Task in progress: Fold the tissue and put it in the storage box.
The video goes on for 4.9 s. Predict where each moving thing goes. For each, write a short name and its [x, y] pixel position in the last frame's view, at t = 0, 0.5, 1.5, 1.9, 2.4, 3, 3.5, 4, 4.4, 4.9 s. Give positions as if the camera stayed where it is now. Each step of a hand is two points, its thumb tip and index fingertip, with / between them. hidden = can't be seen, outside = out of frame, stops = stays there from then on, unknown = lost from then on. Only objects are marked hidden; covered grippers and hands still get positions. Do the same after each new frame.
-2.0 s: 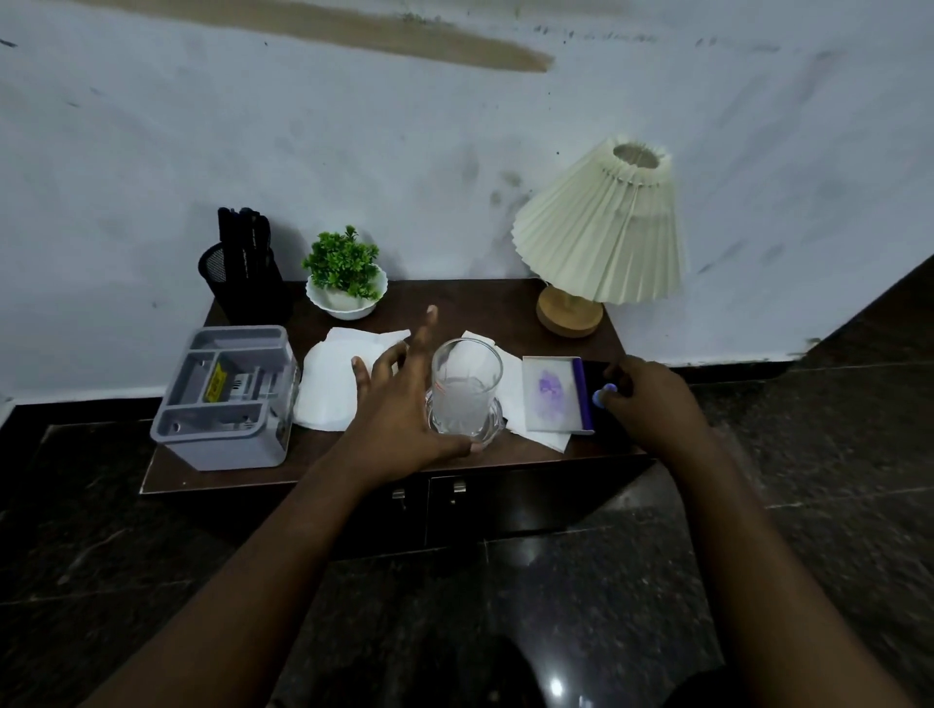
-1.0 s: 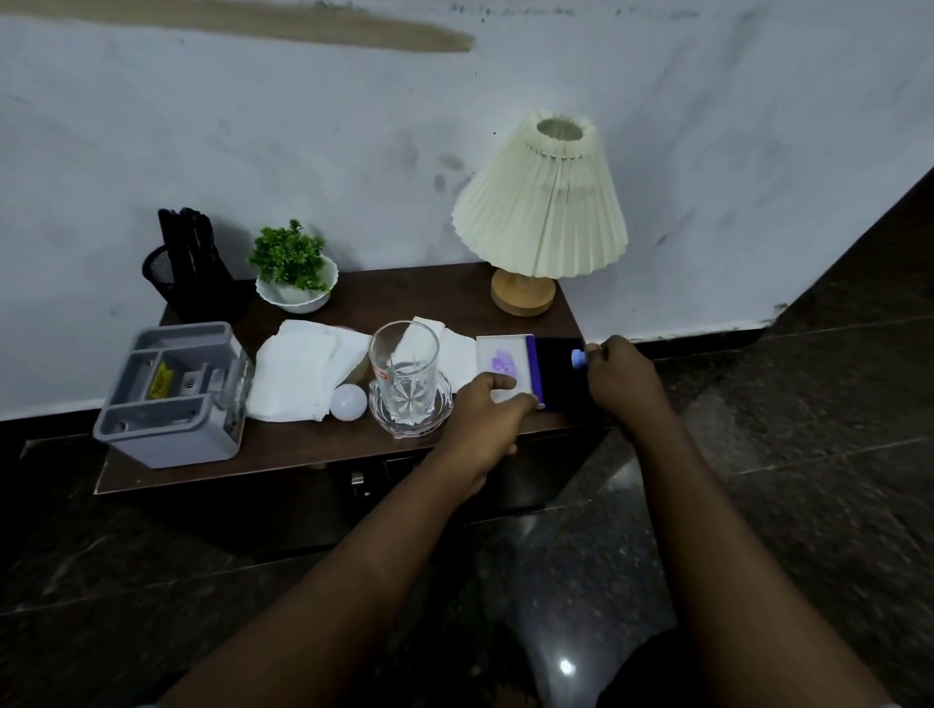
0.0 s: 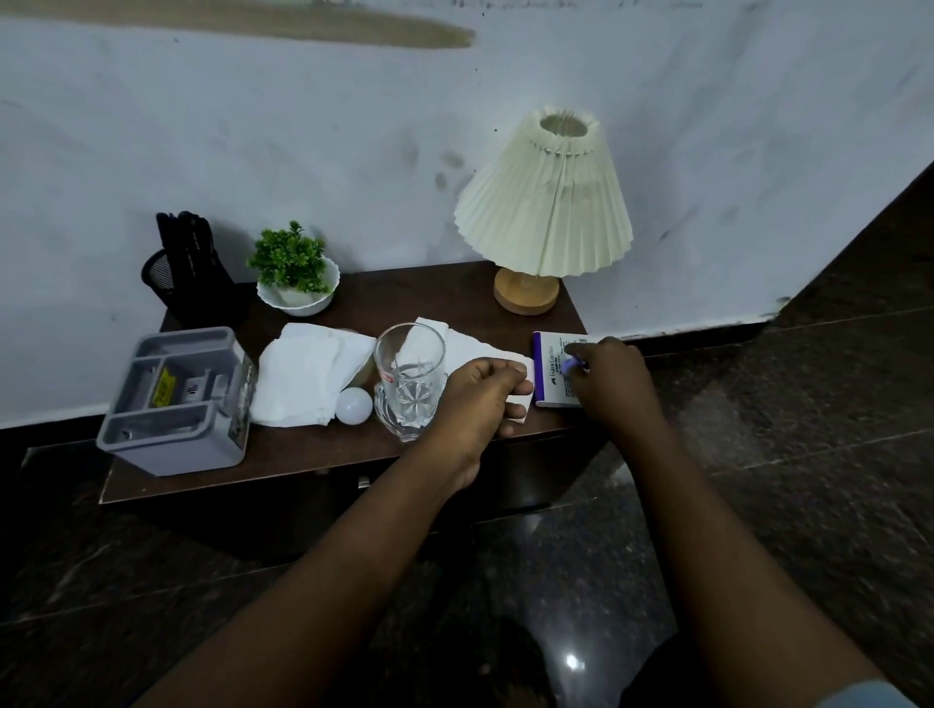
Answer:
clear drinking glass: [412, 372] [412, 372] [412, 372] [407, 375] [418, 374] [411, 351] [193, 318] outside outside [109, 403]
clear glass coaster: [409, 407] [409, 407] [409, 407] [409, 407] [417, 410] [407, 384] [239, 352] outside outside [130, 439]
grey compartment storage box: [180, 400] [180, 400] [180, 400] [180, 400] [180, 400] [180, 400] [180, 400] [190, 401] [200, 314] [426, 286]
left hand: [519, 368]/[526, 370] [468, 406]/[472, 418] [260, 381]/[262, 360] [339, 423]/[337, 373] [438, 433]/[386, 334] [432, 415]/[380, 311] [256, 403]/[216, 306] [51, 415]/outside [61, 430]/outside [184, 458]/[98, 389]
right hand: [565, 363]/[571, 349] [553, 415]/[579, 329] [437, 318]/[434, 295] [403, 431]/[426, 305] [398, 411]/[400, 346] [397, 405]/[399, 330] [179, 386]/[191, 286] [170, 406]/[183, 343] [203, 392]/[193, 337] [423, 362]/[427, 307]

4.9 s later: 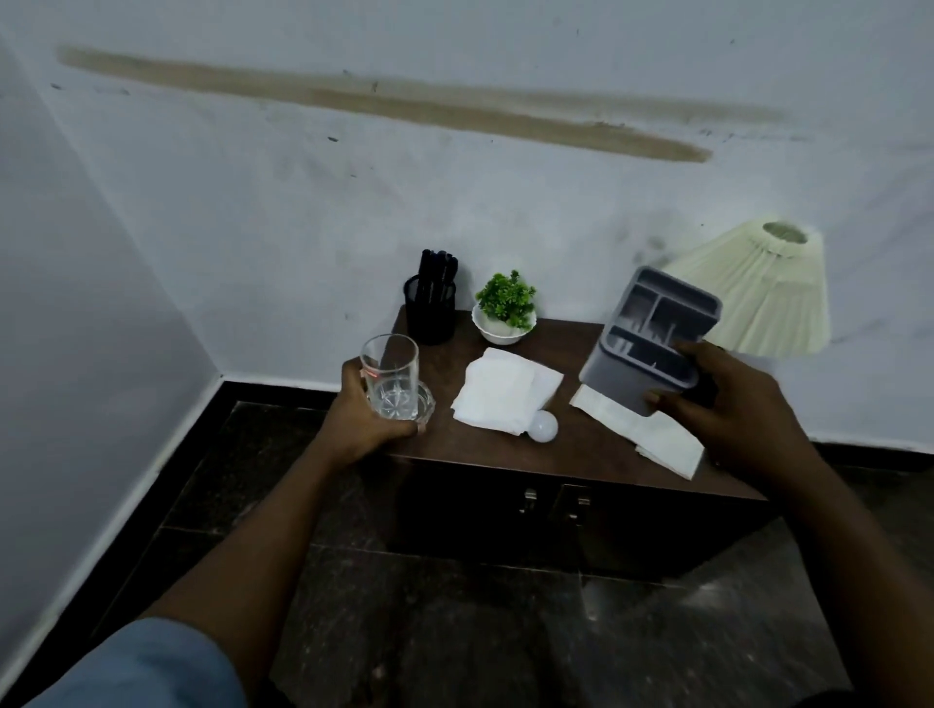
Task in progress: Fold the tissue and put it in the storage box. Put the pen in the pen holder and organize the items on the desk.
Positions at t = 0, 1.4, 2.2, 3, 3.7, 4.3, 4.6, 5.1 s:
grey compartment storage box: [649, 340] [647, 425] [558, 404] [549, 413] stops
white paper tissue: [504, 390] [529, 367] [494, 302] [574, 372] [571, 349] [595, 329] [612, 312] [552, 355]
left hand: [424, 430]/[376, 365] [515, 429]/[520, 392] [474, 350]/[465, 306] [521, 360]/[517, 331] [504, 363]/[501, 349] [499, 378]/[495, 369] [504, 349]/[482, 334] [526, 340]/[518, 328]
right hand: [649, 398]/[660, 356] [663, 461]/[657, 420] [541, 452]/[547, 420] [605, 327]/[567, 343] [586, 347]/[585, 349] [635, 337]/[629, 334] [626, 325]/[625, 314] [607, 321]/[580, 318]

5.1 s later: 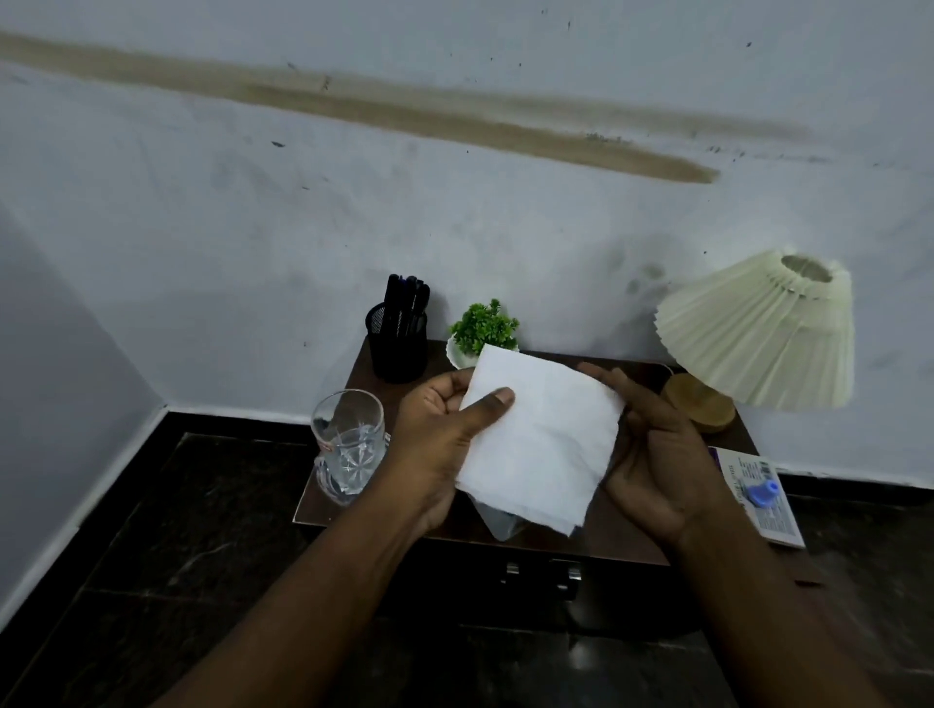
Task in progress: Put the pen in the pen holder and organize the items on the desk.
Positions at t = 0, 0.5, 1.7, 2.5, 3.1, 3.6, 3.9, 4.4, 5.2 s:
white paper tissue: [540, 436] [526, 430] [597, 389] [705, 365] [707, 378] [548, 421] [485, 349] [494, 371] [526, 396]
white paper tissue: [515, 450] [515, 450] [515, 450] [638, 413] [729, 503] stops
left hand: [507, 398]/[497, 381] [489, 416]/[480, 390] [477, 398]/[474, 378] [595, 403]/[597, 358] [665, 447]/[644, 427] [534, 434]/[537, 380] [501, 383]/[496, 371] [506, 400]/[490, 373] [518, 430]/[519, 410]
right hand: [606, 377]/[572, 368] [560, 421]/[547, 393] [629, 394]/[630, 376] [733, 380]/[746, 371] [756, 378]/[759, 367] [581, 396]/[559, 378] [557, 359]/[576, 323] [565, 405]/[534, 406] [537, 420]/[527, 378]

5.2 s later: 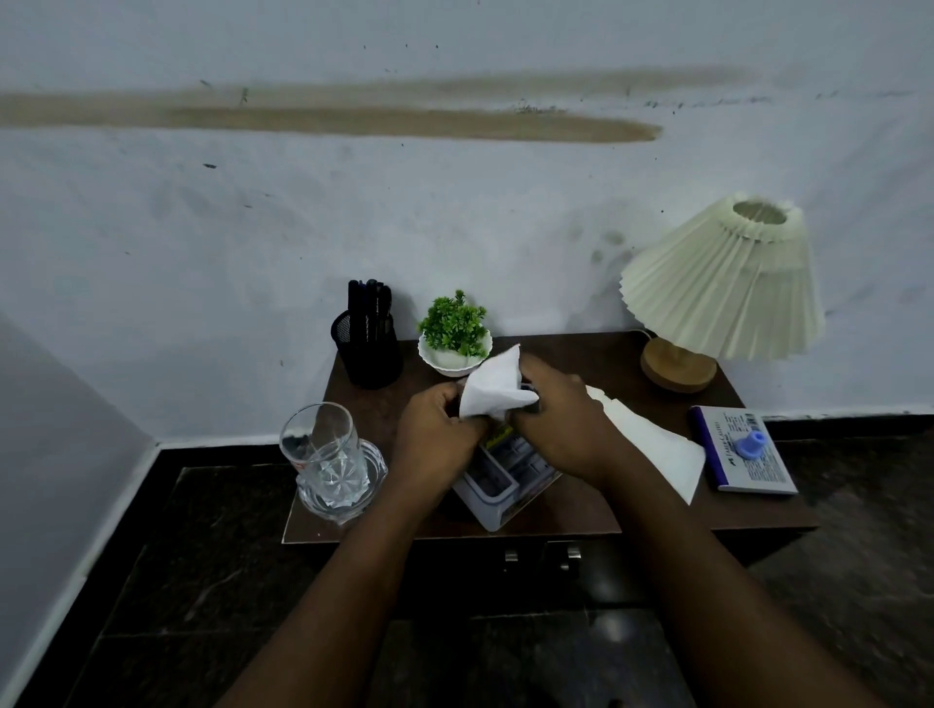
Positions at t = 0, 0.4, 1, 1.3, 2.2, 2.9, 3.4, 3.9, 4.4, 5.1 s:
white paper tissue: [496, 384] [474, 379] [496, 395] [494, 397] [490, 398] [517, 381] stops
white paper tissue: [667, 458] [667, 458] [667, 458] [667, 458] [667, 458] [666, 464] [662, 462] [767, 394] [562, 420] [620, 447]
left hand: [493, 419]/[492, 399] [479, 400]/[477, 387] [480, 396]/[482, 387] [482, 401]/[488, 387] [466, 389]/[437, 363] [528, 432]/[535, 397] [514, 433]/[523, 402] [518, 391]/[515, 372] [523, 400]/[516, 378] [538, 404]/[510, 359]
right hand: [508, 407]/[494, 366] [506, 389]/[507, 397] [526, 387]/[511, 373] [509, 383]/[500, 375] [665, 432]/[666, 430] [618, 452]/[639, 435] [609, 460]/[629, 433] [634, 379]/[606, 366] [593, 365]/[544, 378] [575, 401]/[568, 372]

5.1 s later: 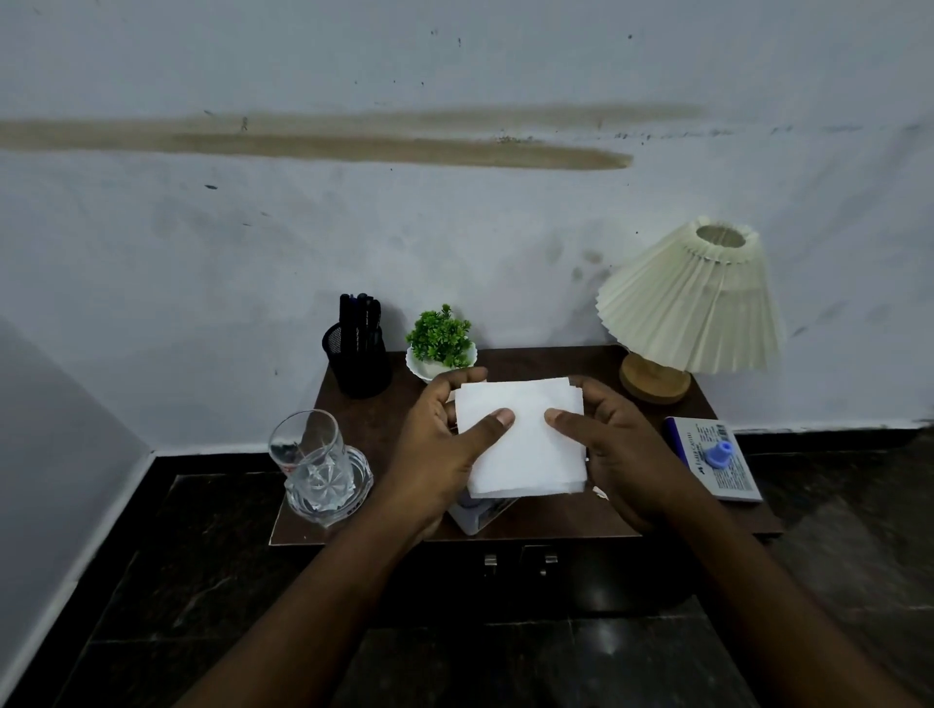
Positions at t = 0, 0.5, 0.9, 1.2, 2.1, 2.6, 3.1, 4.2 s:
white paper tissue: [522, 436] [528, 461] [526, 451] [528, 481] [522, 461] [519, 434] [521, 416] [511, 419]
left hand: [509, 412]/[485, 370] [517, 427]/[511, 397] [509, 423]/[497, 402] [513, 420]/[521, 409] [498, 410]/[487, 395] [489, 421]/[475, 394] [485, 418]/[476, 393] [494, 441]/[486, 397]
right hand: [545, 410]/[538, 383] [532, 422]/[533, 395] [545, 410]/[542, 395] [540, 414]/[525, 417] [541, 400]/[518, 418] [539, 420]/[527, 398] [539, 425]/[534, 386] [543, 408]/[537, 402]

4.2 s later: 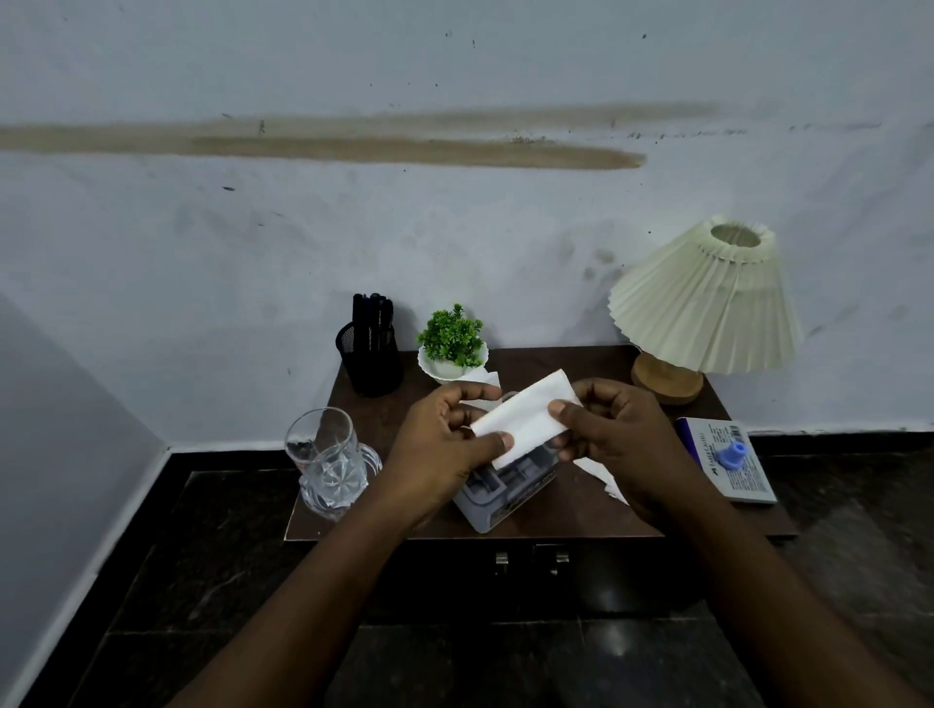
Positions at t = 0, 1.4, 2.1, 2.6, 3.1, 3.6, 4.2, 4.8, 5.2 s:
grey compartment storage box: [504, 483] [504, 483] [504, 483] [504, 483] [496, 483] [497, 480] [523, 461] stops
white paper tissue: [525, 418] [533, 405] [484, 401] [493, 428] [498, 424] [499, 433] [514, 443] [505, 440] [499, 438]
long white paper tissue: [600, 476] [600, 476] [600, 476] [600, 476] [600, 476] [600, 476] [612, 457] [629, 440] [629, 408]
left hand: [507, 440]/[498, 397] [499, 417]/[497, 424] [479, 407]/[462, 374] [484, 432]/[477, 391] [492, 438]/[489, 397] [486, 429]/[490, 415] [533, 439]/[528, 428] [557, 415]/[563, 413] [586, 424]/[602, 475]
right hand: [555, 407]/[550, 402] [543, 396]/[545, 386] [520, 405]/[509, 393] [513, 434]/[508, 419] [513, 459]/[493, 447] [515, 469]/[494, 456] [636, 473]/[638, 452] [640, 438]/[636, 436] [646, 410]/[634, 407]

